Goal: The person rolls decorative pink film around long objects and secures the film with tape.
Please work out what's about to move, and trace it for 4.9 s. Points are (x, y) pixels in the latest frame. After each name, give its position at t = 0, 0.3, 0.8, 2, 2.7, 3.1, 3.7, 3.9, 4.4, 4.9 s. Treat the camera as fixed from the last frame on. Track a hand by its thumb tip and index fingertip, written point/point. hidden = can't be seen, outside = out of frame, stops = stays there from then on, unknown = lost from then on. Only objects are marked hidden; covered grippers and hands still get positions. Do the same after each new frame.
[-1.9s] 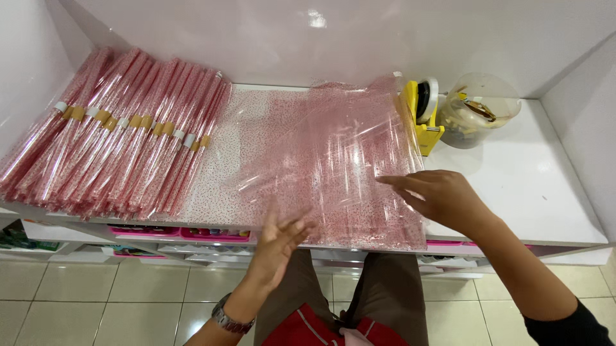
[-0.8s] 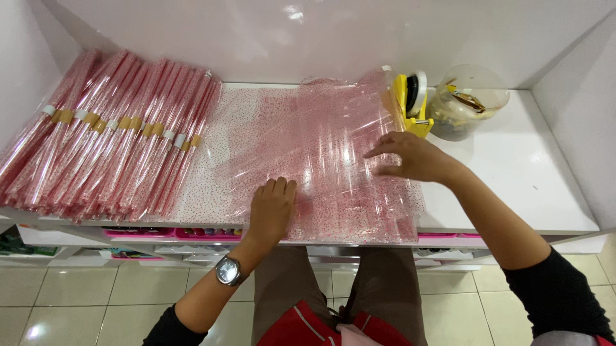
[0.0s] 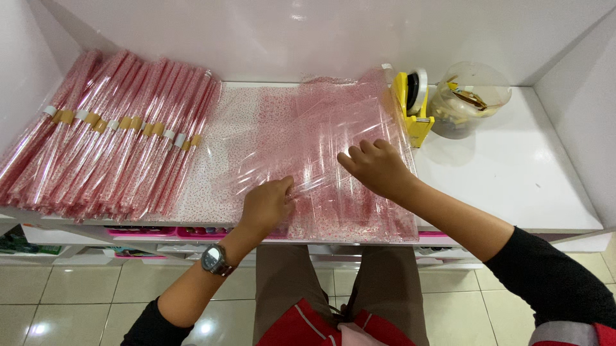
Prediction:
pink dotted transparent film sheet: (316, 154) (315, 156) (313, 157) (314, 168) (323, 174) (325, 180) (323, 180) (322, 181) (319, 179) (326, 183)
left hand: (291, 206)/(287, 197) (283, 201)/(281, 200) (279, 198)/(277, 195) (271, 197)/(273, 189) (278, 199)/(281, 188) (298, 219)/(286, 210) (291, 209)/(282, 201) (289, 197)/(290, 185) (170, 177)/(192, 137) (308, 203)/(318, 184)
right hand: (358, 160)/(352, 160) (364, 182)/(351, 171) (363, 166)/(355, 164) (363, 199)/(359, 184) (368, 196)/(368, 180) (376, 169)/(367, 166) (366, 174)/(362, 167) (360, 189)/(360, 179) (363, 183)/(362, 176) (350, 197)/(349, 179)

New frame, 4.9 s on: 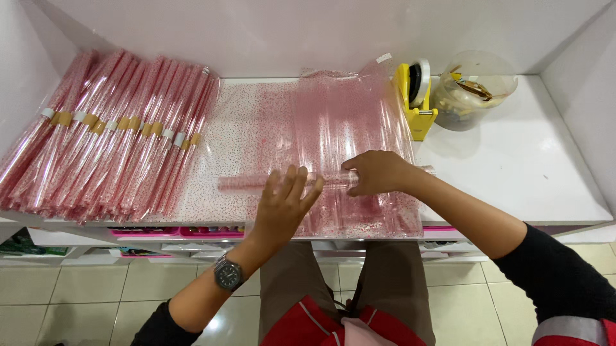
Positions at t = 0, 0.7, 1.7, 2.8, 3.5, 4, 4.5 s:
pink dotted transparent film sheet: (324, 179) (327, 175) (328, 177) (326, 176) (326, 179) (319, 175) (317, 138)
left hand: (307, 199)/(316, 180) (302, 191)/(294, 183) (301, 192)/(297, 181) (305, 194)/(295, 182) (313, 199)/(294, 191) (298, 192)/(290, 173) (278, 123)/(277, 136)
right hand: (350, 193)/(348, 175) (362, 162)/(358, 162) (368, 175)/(366, 170) (369, 174)/(367, 163) (363, 167)/(362, 156) (368, 175)/(365, 166) (386, 153)/(386, 122)

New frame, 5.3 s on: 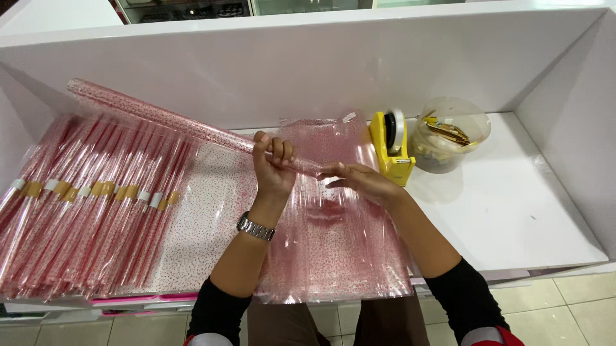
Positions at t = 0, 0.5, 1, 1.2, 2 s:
pink dotted transparent film sheet: (197, 129) (208, 118) (198, 124) (214, 125) (221, 128)
left hand: (267, 137)/(265, 152) (276, 138)/(272, 154) (262, 140)/(262, 160) (261, 140)/(263, 159) (263, 135)/(266, 139)
right hand: (339, 164)/(320, 171) (321, 199)/(307, 181) (325, 180)/(306, 165) (347, 168)/(297, 182) (348, 155)/(306, 171)

